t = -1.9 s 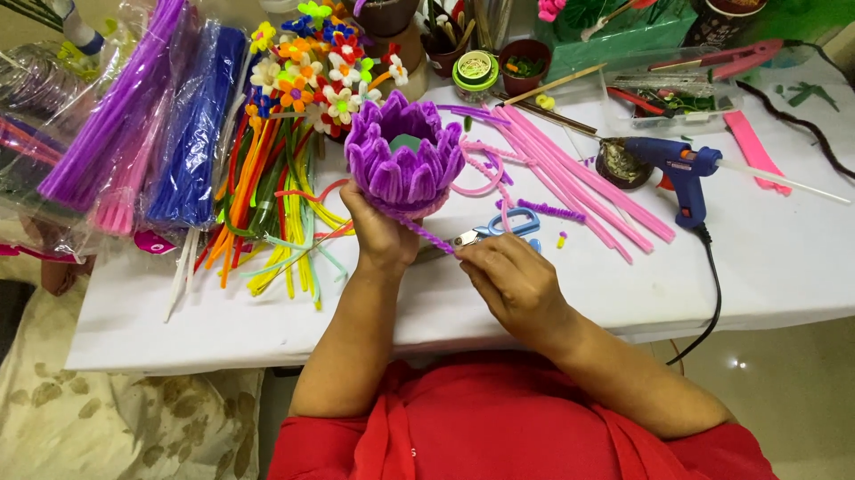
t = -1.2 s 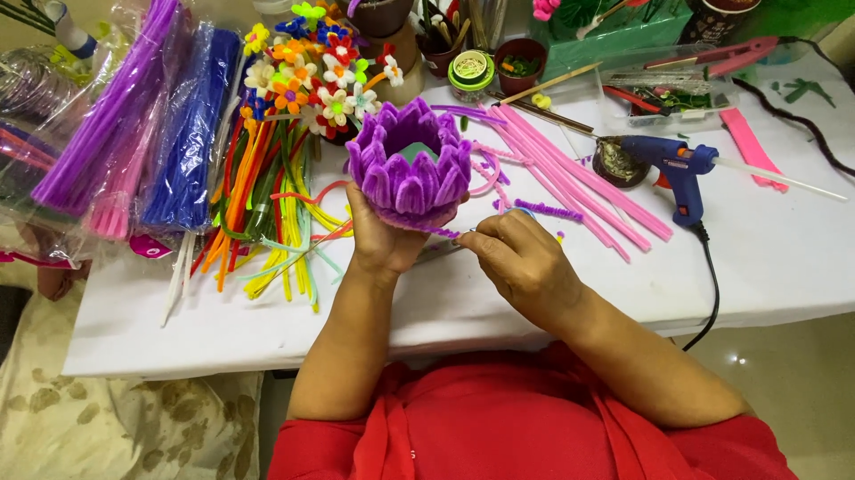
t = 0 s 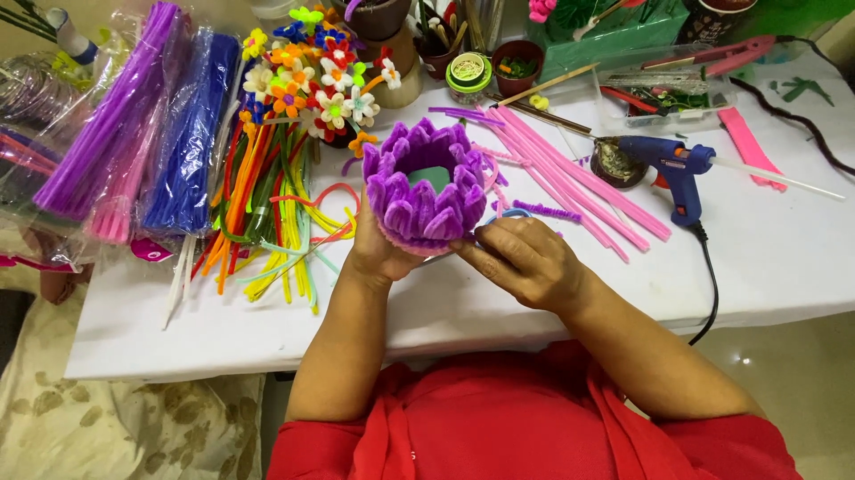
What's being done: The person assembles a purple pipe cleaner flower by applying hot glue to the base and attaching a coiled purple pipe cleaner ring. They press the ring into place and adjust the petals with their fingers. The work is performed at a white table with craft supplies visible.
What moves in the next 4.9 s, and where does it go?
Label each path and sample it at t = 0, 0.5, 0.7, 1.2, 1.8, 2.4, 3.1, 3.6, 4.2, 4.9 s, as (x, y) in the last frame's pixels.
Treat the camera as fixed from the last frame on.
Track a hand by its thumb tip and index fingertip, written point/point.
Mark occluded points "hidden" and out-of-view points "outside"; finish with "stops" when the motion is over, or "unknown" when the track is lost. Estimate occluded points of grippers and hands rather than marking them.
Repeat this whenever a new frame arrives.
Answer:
purple pipe cleaner flower: (425, 187) (427, 194) (434, 193) (441, 184) (441, 182) (450, 197) (467, 207) (477, 205) (480, 206) (464, 204)
left hand: (360, 155)/(433, 182) (366, 162)/(441, 177) (370, 165)/(443, 174) (373, 164)/(440, 160) (374, 212)/(415, 179) (422, 253)/(445, 210) (407, 234)/(462, 206) (411, 231)/(470, 209) (436, 249)/(468, 204) (457, 259)/(443, 205)
right hand: (473, 241)/(460, 243) (475, 243)/(458, 252) (469, 243)/(462, 254) (463, 233)/(460, 236) (465, 243)/(459, 248) (474, 274)/(456, 274) (479, 273)/(464, 274) (484, 270)/(469, 267) (476, 267)/(463, 267) (486, 277)/(476, 277)

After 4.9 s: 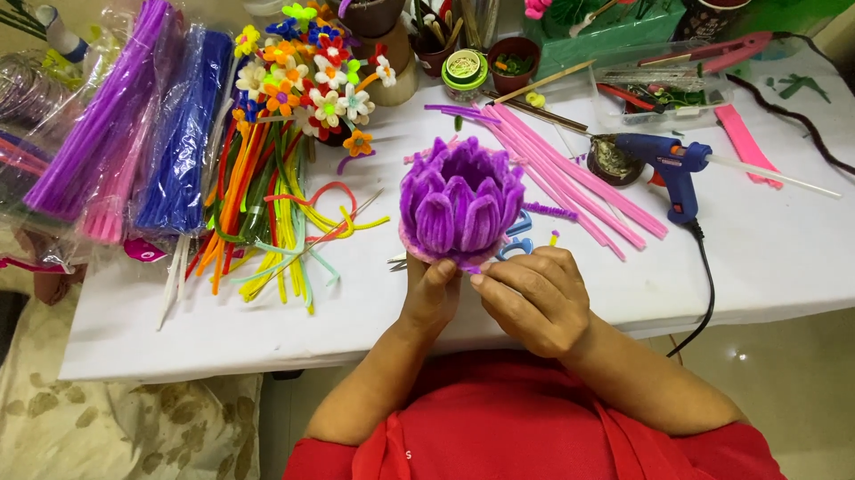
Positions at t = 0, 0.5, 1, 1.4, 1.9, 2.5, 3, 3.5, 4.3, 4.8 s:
purple pipe cleaner flower: (461, 203) (454, 198) (435, 202) (427, 205) (425, 205) (429, 211) (424, 203) (436, 212) stops
blue hot glue gun: (667, 160) (667, 160) (667, 160) (667, 160) (667, 160) (666, 159) (668, 247) (550, 319) (550, 314) (560, 308)
left hand: (454, 258)/(440, 203) (454, 267)/(440, 210) (447, 269)/(421, 219) (431, 278)/(422, 220) (398, 271)/(421, 207) (391, 274)/(436, 206) (404, 271)/(419, 215) (422, 281)/(424, 208) (415, 267)/(422, 219) (400, 281)/(404, 239)
right hand: (483, 277)/(472, 277) (485, 284)/(484, 286) (482, 284)/(482, 277) (474, 281)/(471, 285) (504, 289)/(505, 279) (649, 192)/(669, 172) (645, 266)/(639, 241) (543, 341)/(537, 308) (545, 337)/(539, 304) (556, 332)/(549, 301)

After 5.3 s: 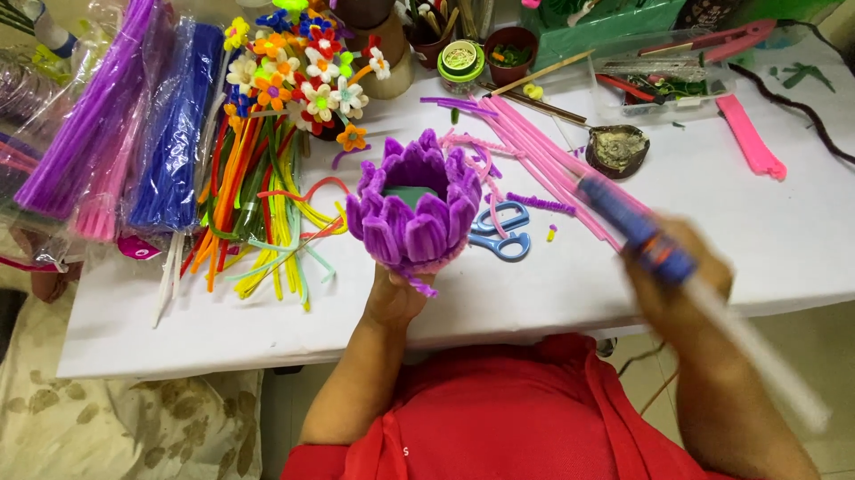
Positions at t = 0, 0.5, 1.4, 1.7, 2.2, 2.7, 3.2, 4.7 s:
purple pipe cleaner flower: (414, 204) (406, 199) (418, 205) (423, 207) (436, 212) (445, 212) (446, 215) (430, 215)
blue hot glue gun: (640, 236) (661, 156) stops
left hand: (400, 264)/(404, 206) (394, 266)/(397, 208) (411, 273)/(406, 235) (412, 270)/(413, 230) (411, 271)/(420, 229) (407, 268)/(436, 226) (405, 271)/(443, 219) (449, 269)/(434, 232)
right hand: (630, 252)/(641, 226) (647, 177)/(653, 164) (439, 286)/(442, 278) (451, 275)/(444, 281) (453, 280)/(445, 283) (450, 273)/(446, 277) (462, 275)/(452, 277) (463, 279)/(456, 285)

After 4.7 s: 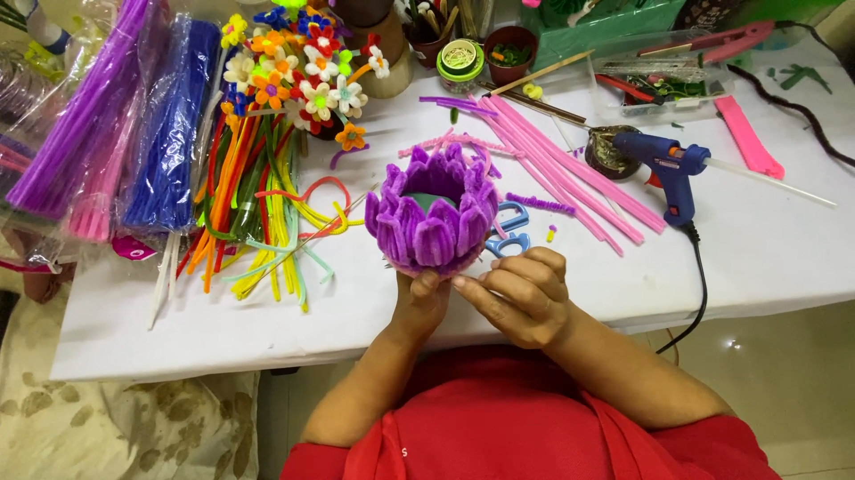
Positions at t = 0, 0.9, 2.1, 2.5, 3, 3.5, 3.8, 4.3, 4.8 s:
purple pipe cleaner flower: (432, 212) (422, 205) (405, 120) (415, 125) (419, 132) (434, 138) (439, 140) (428, 121) (431, 127)
left hand: (451, 267)/(436, 229) (442, 267)/(432, 247) (453, 174)/(335, 116) (455, 178)/(339, 124) (455, 178)/(349, 135) (461, 179)/(368, 139) (459, 175)/(375, 143) (424, 168)/(404, 115) (360, 155)/(435, 133)
right hand: (467, 277)/(460, 283) (480, 267)/(481, 270) (466, 180)/(460, 164) (457, 202)/(441, 188) (450, 204)/(431, 193) (455, 208)/(437, 199) (453, 208)/(435, 199) (510, 157)/(507, 167) (486, 158)/(499, 116)

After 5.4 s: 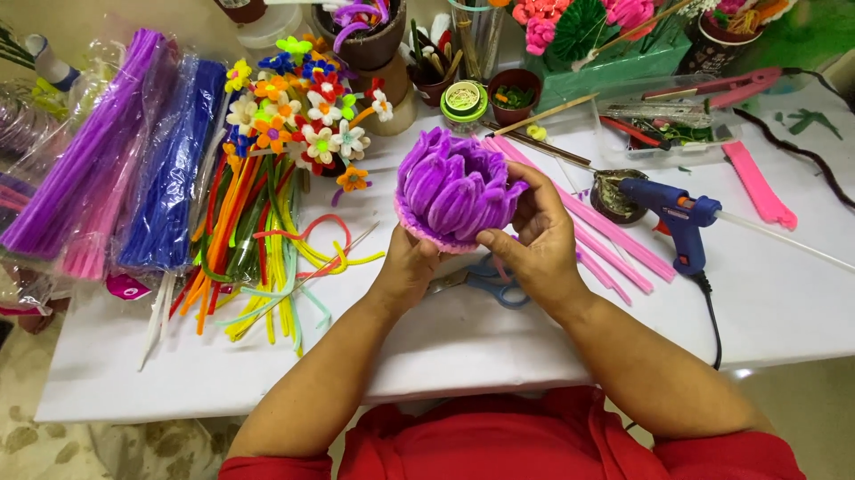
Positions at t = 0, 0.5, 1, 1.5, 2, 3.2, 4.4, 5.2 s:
purple pipe cleaner flower: (457, 189) (380, 154) (404, 162) (424, 166) (412, 177) (443, 183) (423, 198) (423, 198)
short twisted purple pipe cleaner: (554, 252) (554, 252) (554, 252) (522, 241) (521, 216) (503, 215) (454, 223) (441, 211)
left hand: (434, 240)/(449, 186) (317, 191)/(386, 153) (326, 190)/(406, 171) (374, 181)/(416, 174) (347, 184)/(426, 192) (436, 230)/(376, 163) (440, 218)/(439, 218) (401, 214)/(400, 201)
right hand: (474, 240)/(507, 165) (560, 161)/(591, 135) (532, 159)/(552, 144) (542, 247)/(536, 237) (523, 221)/(519, 213) (507, 218)/(499, 209) (474, 217)/(472, 219) (499, 203)/(494, 192)

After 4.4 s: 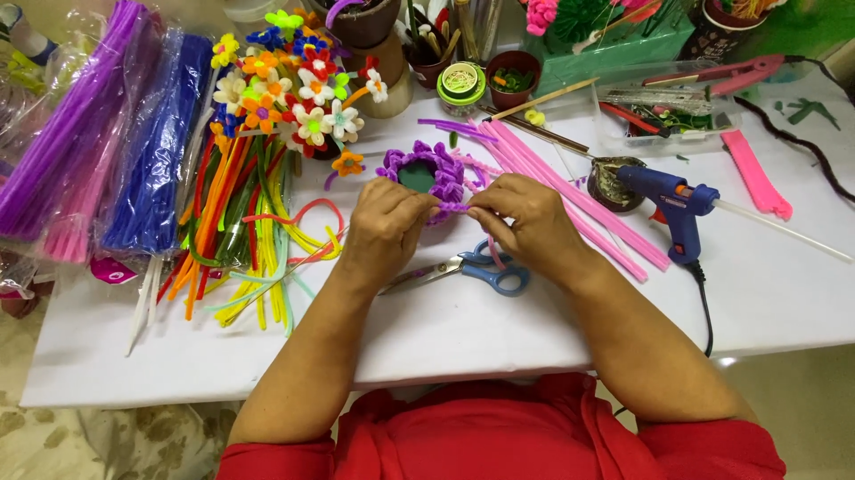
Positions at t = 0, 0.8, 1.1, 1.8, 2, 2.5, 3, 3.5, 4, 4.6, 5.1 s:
short twisted purple pipe cleaner: (453, 207) (444, 190) (446, 197) (458, 211) (464, 222) (458, 236) (445, 202) (442, 235) (451, 228) (442, 216) (441, 221)
left hand: (436, 203)/(435, 203) (396, 198)/(395, 186) (396, 205)/(393, 197) (408, 206)/(406, 197) (431, 219)/(427, 209) (462, 238)/(455, 236) (399, 194)/(393, 195) (457, 250)/(452, 212) (424, 229)/(421, 235) (431, 241)/(430, 209) (436, 223)/(439, 219)
right hand: (471, 203)/(469, 205) (497, 189)/(492, 178) (502, 191)/(494, 185) (477, 229)/(467, 190) (464, 235)/(455, 202) (461, 235)/(457, 249) (498, 203)/(491, 218) (461, 233)/(458, 243) (482, 220)/(476, 234) (481, 215)/(474, 211) (468, 231)/(466, 218)

